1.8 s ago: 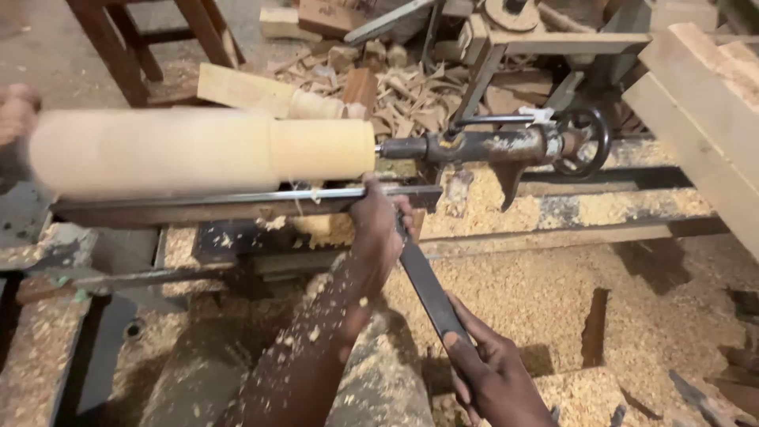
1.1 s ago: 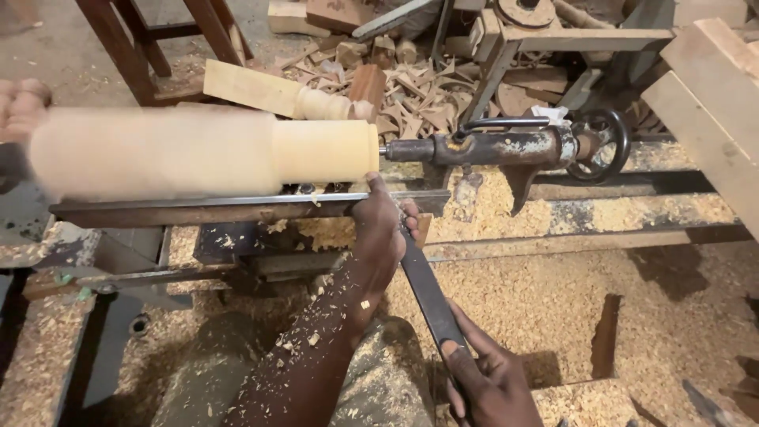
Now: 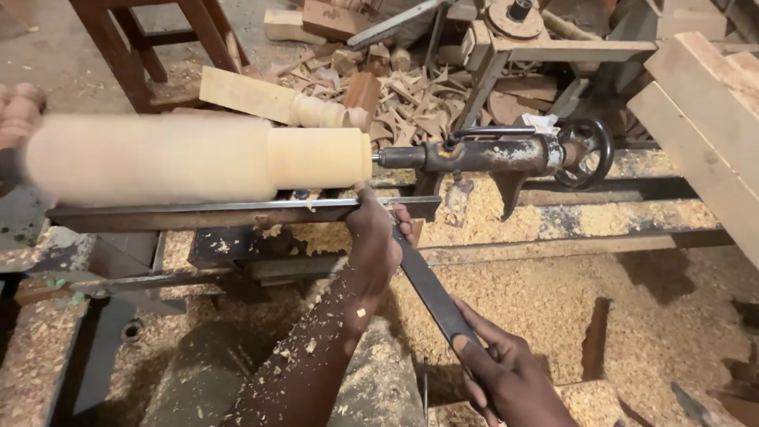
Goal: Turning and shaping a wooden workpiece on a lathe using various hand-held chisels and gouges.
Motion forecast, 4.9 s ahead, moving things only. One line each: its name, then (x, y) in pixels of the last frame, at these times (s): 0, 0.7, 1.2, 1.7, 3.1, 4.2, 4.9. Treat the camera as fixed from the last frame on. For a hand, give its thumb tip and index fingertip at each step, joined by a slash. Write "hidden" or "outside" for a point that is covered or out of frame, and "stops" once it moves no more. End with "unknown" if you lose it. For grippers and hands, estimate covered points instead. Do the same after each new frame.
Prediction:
long flat dark steel chisel: (429, 291) (408, 300) (402, 299) (384, 304) (427, 292) (414, 293) (372, 303)
left hand: (354, 183)/(397, 208) (356, 180)/(396, 208) (358, 177)/(383, 202) (366, 177)/(388, 204) (361, 183)/(387, 198) (363, 186)/(383, 201) (354, 187)/(383, 216)
right hand: (452, 336)/(449, 301) (425, 355)/(431, 320) (413, 353)/(421, 319) (381, 360)/(403, 321) (450, 342)/(448, 307) (442, 355)/(445, 313) (441, 345)/(442, 306)

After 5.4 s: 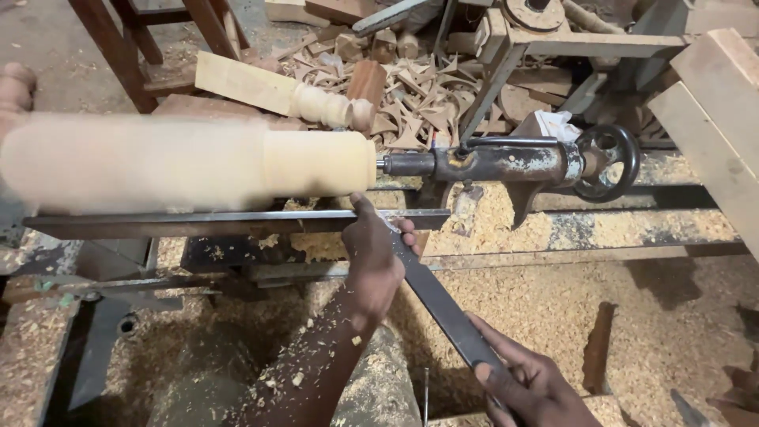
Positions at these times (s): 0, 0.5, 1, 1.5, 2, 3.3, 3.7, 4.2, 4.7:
long flat dark steel chisel: (441, 308) (378, 326) (433, 304) (377, 321) (381, 323) outside outside outside (469, 380)
left hand: (352, 194)/(389, 210) (357, 195)/(382, 223) (347, 198)/(374, 213) (349, 202)/(383, 225) (342, 186)/(371, 204) (267, 403)/(280, 392) (246, 400)/(259, 395) (258, 391)/(271, 389) (379, 393)/(373, 390)
right hand: (479, 373)/(471, 331) (398, 407)/(407, 362) (480, 384)/(473, 334) (379, 396)/(399, 345) (377, 381)/(392, 332) outside outside outside (467, 399)/(483, 391)

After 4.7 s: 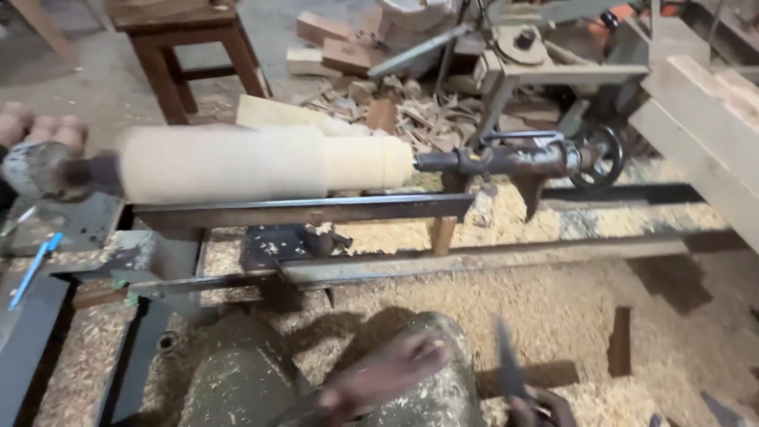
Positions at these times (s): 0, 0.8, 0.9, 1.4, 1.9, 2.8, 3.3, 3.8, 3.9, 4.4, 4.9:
long flat dark steel chisel: (512, 377) (429, 287) (427, 286) (407, 287) (420, 285) (432, 291) (398, 301) (420, 295) (413, 298) (426, 290) (409, 293)
left hand: (447, 355)/(437, 361) (386, 186)/(418, 210) (383, 185)/(417, 212) (388, 185)/(407, 205) (388, 182)/(414, 207) (384, 190)/(410, 196) (399, 192)/(412, 207) (384, 193)/(405, 212) (387, 194)/(402, 210) (388, 193)/(412, 217) (382, 191)/(400, 208)
right hand: (513, 395)/(527, 388) (438, 330)/(440, 296) (436, 333)/(438, 296) (406, 333)/(424, 302) (429, 337)/(440, 299) (447, 336)/(447, 301) (394, 354)/(419, 316) (424, 351)/(435, 311) (405, 357)/(427, 309) (433, 344)/(444, 301) (401, 346)/(417, 293)

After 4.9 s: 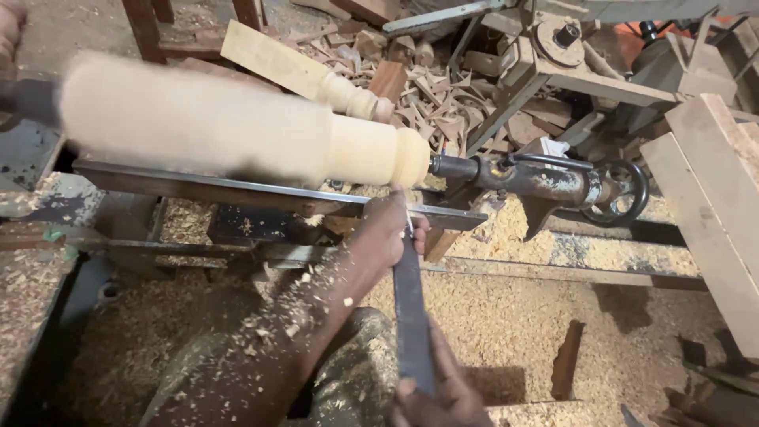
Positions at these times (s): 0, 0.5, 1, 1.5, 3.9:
left hand: (393, 181)/(408, 201) (399, 187)/(408, 207) (389, 186)/(419, 222) (386, 184)/(418, 221) (376, 186)/(406, 215)
right hand: (402, 382)/(420, 312) (392, 370)/(418, 319) (428, 364)/(430, 324) (417, 367)/(426, 318) unknown

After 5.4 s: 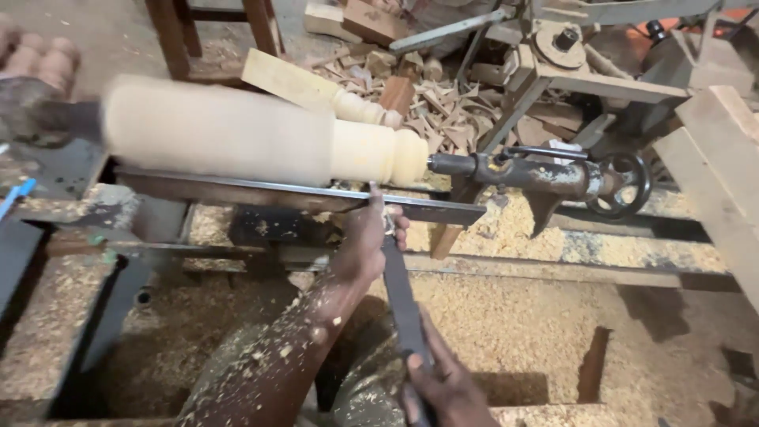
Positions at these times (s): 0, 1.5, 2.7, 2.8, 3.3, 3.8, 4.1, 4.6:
long flat dark steel chisel: (402, 302) (377, 294) (360, 301) (367, 294) (383, 288) (403, 290) (381, 296) (409, 290)
left hand: (370, 188)/(394, 206) (349, 177)/(370, 194) (356, 178)/(367, 191) (355, 178)/(367, 190) (348, 176)/(370, 191) (343, 177)/(368, 189) (352, 180)/(375, 196) (345, 184)/(370, 195)
right hand: (408, 352)/(418, 309) (374, 349)/(388, 297) (345, 350)/(370, 304) (356, 349)/(379, 304) (381, 345)/(398, 301) (414, 336)/(410, 292) (383, 349)/(396, 306) (430, 344)/(423, 305)

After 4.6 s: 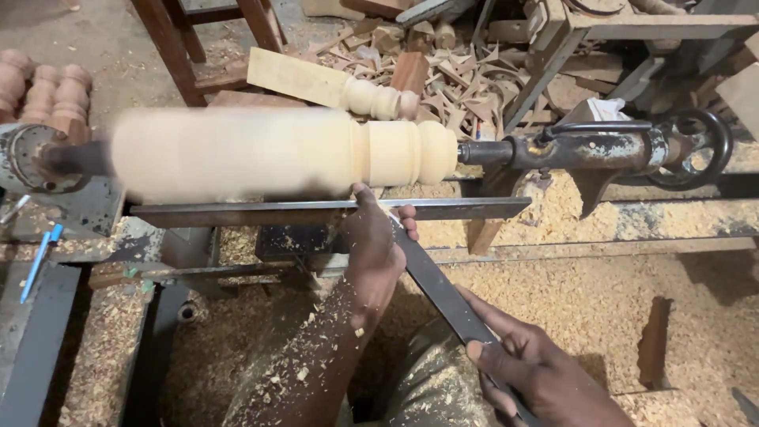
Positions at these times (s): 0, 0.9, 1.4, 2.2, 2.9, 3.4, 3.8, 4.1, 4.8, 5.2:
long flat dark steel chisel: (441, 294) (403, 308) (429, 293) (434, 298) (414, 309) (408, 305) (397, 307) (381, 311) (408, 312) (408, 306)
left hand: (357, 183)/(386, 190) (362, 183)/(388, 196) (359, 186)/(386, 199) (358, 194)/(382, 204) (363, 190)/(391, 202) (361, 180)/(384, 195) (366, 177)/(389, 196) (375, 179)/(393, 196) stops
right hand: (472, 356)/(459, 308) (409, 370)/(421, 317) (460, 365)/(455, 311) (472, 366)/(459, 317) (428, 371)/(437, 317) (416, 371)/(434, 314) (386, 376)/(413, 313) (370, 372)/(399, 311) (410, 385)/(426, 317) (408, 375)/(430, 306)

